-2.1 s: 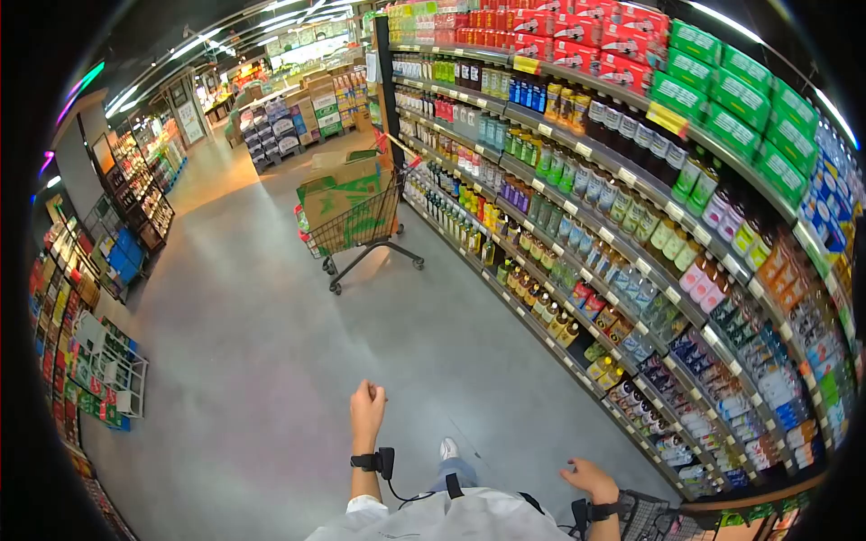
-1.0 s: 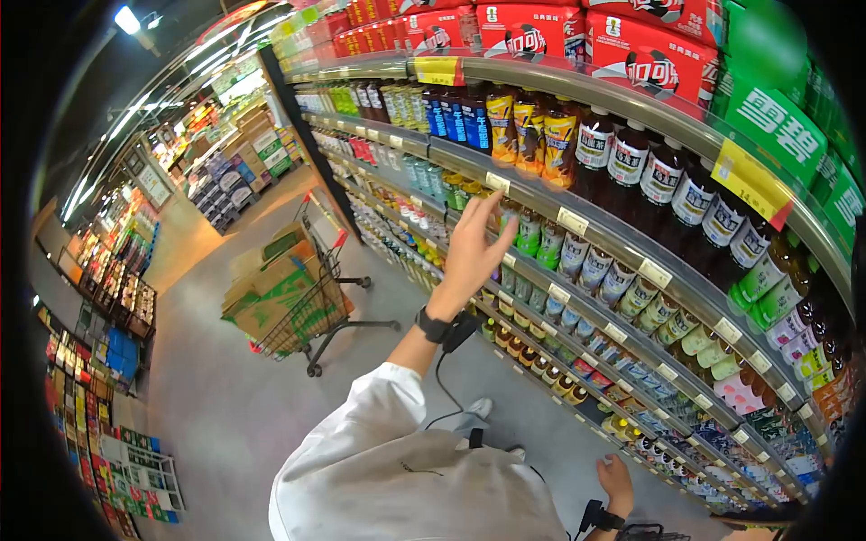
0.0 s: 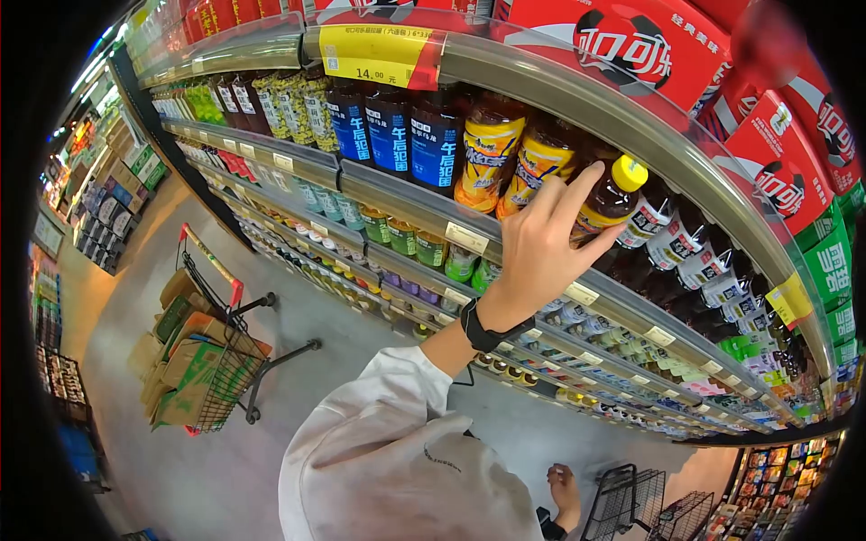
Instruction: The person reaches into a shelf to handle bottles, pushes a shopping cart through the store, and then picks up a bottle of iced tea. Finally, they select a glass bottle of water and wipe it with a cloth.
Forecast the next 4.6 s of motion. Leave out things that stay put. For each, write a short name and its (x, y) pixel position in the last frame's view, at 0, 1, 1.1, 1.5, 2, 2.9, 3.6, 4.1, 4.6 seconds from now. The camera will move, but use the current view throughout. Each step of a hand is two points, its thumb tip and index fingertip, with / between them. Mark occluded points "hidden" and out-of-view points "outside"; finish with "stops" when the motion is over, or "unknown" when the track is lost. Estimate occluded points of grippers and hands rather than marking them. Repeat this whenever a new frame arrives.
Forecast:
iced tea bottle with yellow cap: (605, 206) (652, 378) (650, 388) (651, 419) (651, 421) (651, 437) (657, 420) (652, 413) (601, 293)
left hand: (613, 225)/(597, 165) (676, 333)/(693, 328) (690, 354)/(696, 350) (680, 381)/(675, 378) (694, 462)/(707, 423) (685, 489)/(694, 443) (672, 469)/(698, 391) (647, 466)/(688, 401) (585, 329)/(629, 278)
right hand: (550, 471)/(553, 466) (652, 471)/(633, 424) (653, 469)/(637, 429) (690, 484)/(637, 467) (608, 468)/(648, 444) (601, 471)/(636, 446) (617, 472)/(653, 437) (611, 446)/(655, 417) (611, 432)/(628, 408)

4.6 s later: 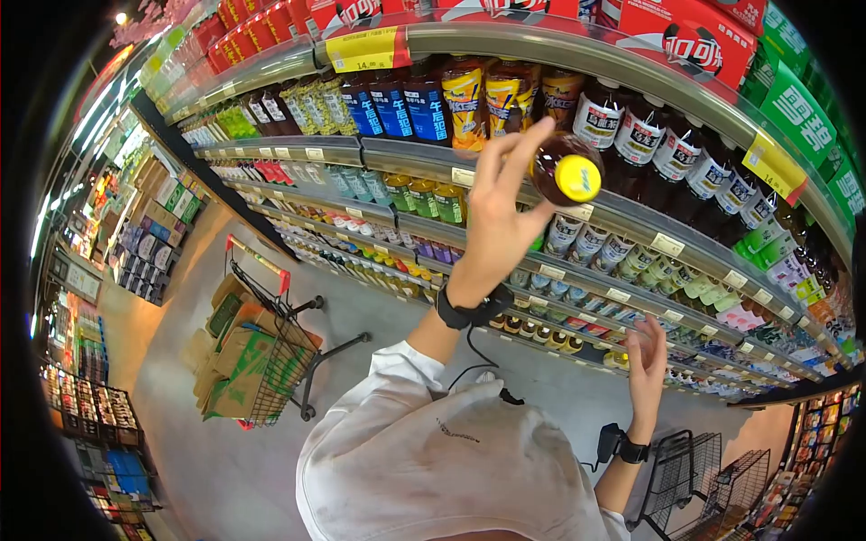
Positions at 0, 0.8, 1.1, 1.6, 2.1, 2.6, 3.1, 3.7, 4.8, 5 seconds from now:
iced tea bottle with yellow cap: (563, 172) (561, 126) (555, 120) stops
left hand: (551, 195)/(547, 124) (569, 150)/(543, 96) (564, 137)/(539, 83) (571, 136)/(540, 81) (560, 165)/(535, 118) (534, 187)/(531, 153) (567, 295)/(570, 289) outside outside outside
right hand: (633, 338)/(648, 315) (642, 375)/(642, 364) (638, 373)/(637, 365) (637, 375)/(636, 366) (615, 365)/(614, 357) (593, 383)/(594, 375) (590, 455)/(589, 445) outside outside outside

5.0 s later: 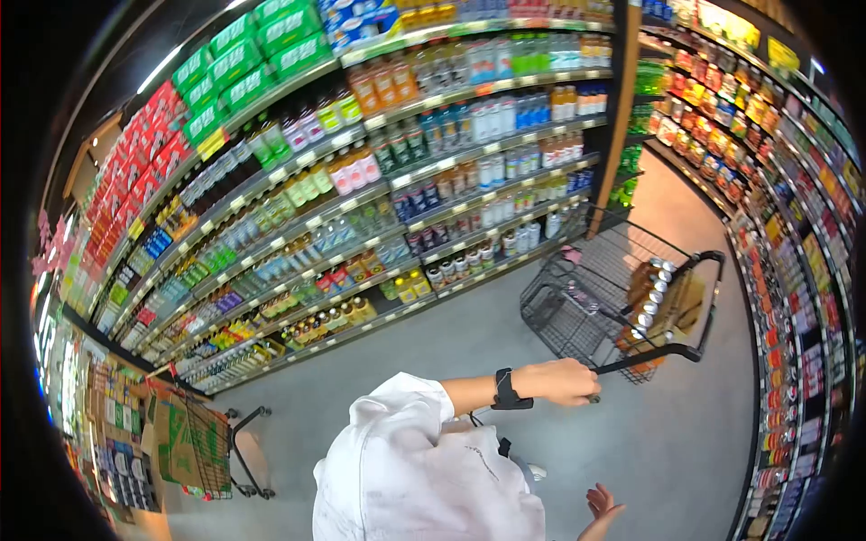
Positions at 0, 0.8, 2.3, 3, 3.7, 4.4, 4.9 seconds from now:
black wire shopping cart with groceries: (617, 298) (617, 298) (593, 305) (636, 304) (667, 292) (678, 264) (687, 243)
left hand: (581, 402)/(583, 392) (718, 338)/(701, 326) (715, 318)/(703, 329) (729, 353)/(719, 354) (757, 331)/(749, 333) (760, 287)/(752, 289) (746, 261)/(738, 260)
right hand: (626, 503)/(596, 484) (744, 386)/(743, 379) (716, 277)/(712, 273) (748, 317)/(747, 312) (768, 305)/(768, 300) (768, 271)/(768, 269) (763, 258)/(763, 256)

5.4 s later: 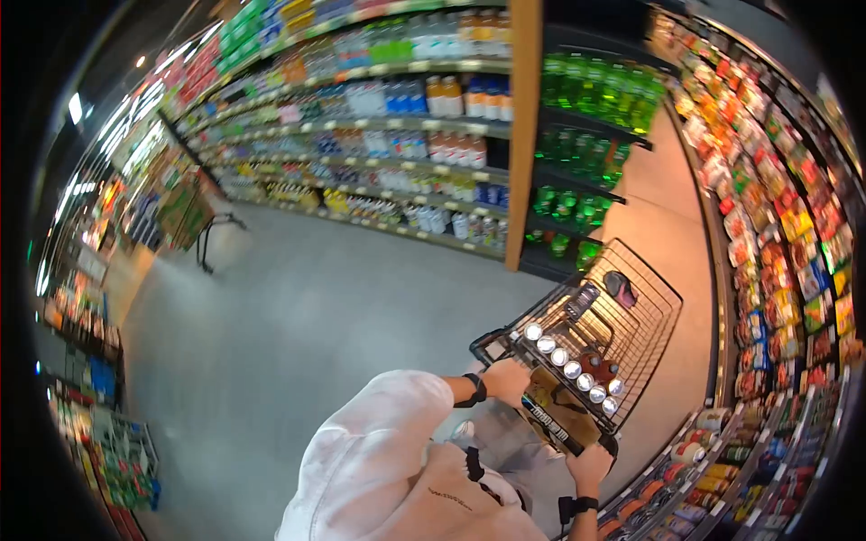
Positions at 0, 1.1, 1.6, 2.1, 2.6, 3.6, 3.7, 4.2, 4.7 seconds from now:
black wire shopping cart with groceries: (591, 338) (712, 248) (719, 202) (723, 178) (715, 154) (682, 109) (681, 106) (669, 93) (656, 82)
left hand: (518, 404)/(511, 388) (696, 305)/(681, 296) (705, 239)/(694, 234) (706, 204)/(696, 197) (706, 179)/(702, 174) (701, 137)/(692, 138) (700, 133)/(692, 134) (689, 118)/(682, 119) (679, 103)/(673, 104)
right hand: (573, 454)/(585, 455) (729, 327)/(732, 326) (736, 264)/(738, 263) (736, 220)/(738, 219) (733, 187)/(733, 186) (712, 142)/(713, 140) (710, 137)/(710, 136) (699, 120)/(699, 119) (688, 106)/(688, 106)

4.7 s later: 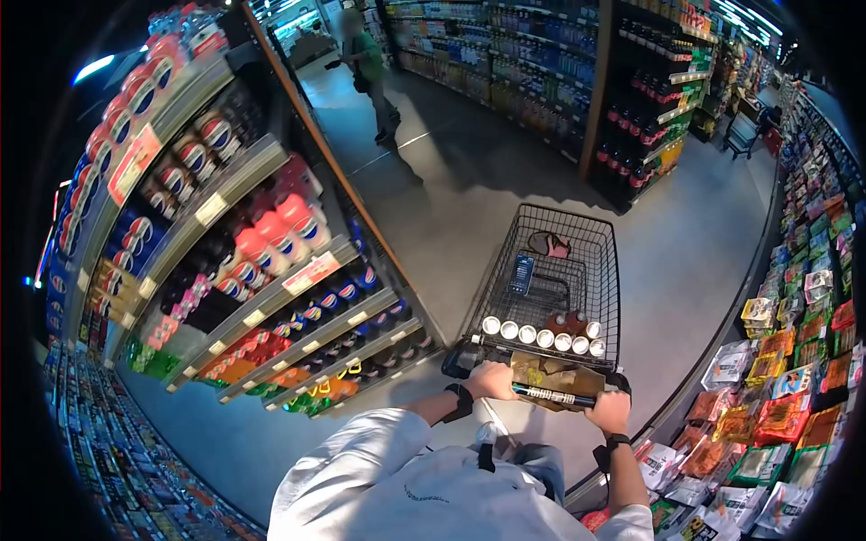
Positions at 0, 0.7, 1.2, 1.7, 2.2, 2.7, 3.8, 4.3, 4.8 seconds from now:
black wire shopping cart with groceries: (552, 295) (599, 216) (593, 168) (572, 134) (555, 112) (539, 96) (509, 72) (502, 75) (497, 72)
left hand: (514, 398)/(500, 386) (591, 298)/(570, 292) (594, 226)/(578, 226) (579, 174)/(571, 176) (570, 147)/(559, 148) (551, 121)/(540, 123) (518, 86)/(513, 84) (506, 87)/(502, 87) (501, 84)/(497, 84)
right hand: (588, 407)/(599, 404) (644, 301)/(651, 298) (643, 233)/(649, 230) (629, 184)/(633, 181) (607, 143)/(610, 140) (582, 118)/(584, 117) (549, 53)/(549, 52) (587, 34)/(597, 33) (586, 35)/(592, 36)

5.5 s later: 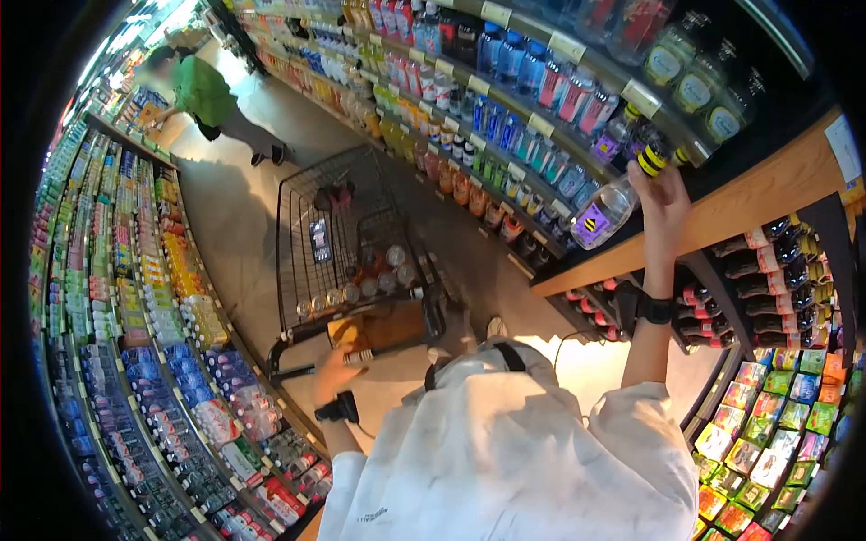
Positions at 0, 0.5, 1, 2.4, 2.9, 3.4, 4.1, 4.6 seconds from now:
black wire shopping cart with groceries: (352, 252) (295, 287) stops
clear bottle with purple label and striped cap: (613, 204) (442, 274) (332, 312) (329, 316) (320, 324) (328, 314) (286, 327) (259, 328)
left hand: (364, 367)/(351, 348) (410, 315)/(390, 264) (335, 291)/(373, 294) (372, 322)/(368, 265) (379, 334)/(358, 267) (386, 326)/(362, 273) (331, 316)/(298, 267) (263, 314)/(274, 272)
right hand: (637, 165)/(643, 158) (495, 184)/(493, 180) (383, 247)/(369, 245) (365, 309)/(360, 222) (371, 321)/(360, 229) (365, 319)/(357, 233) (354, 302)/(341, 267) (354, 345)/(332, 308)

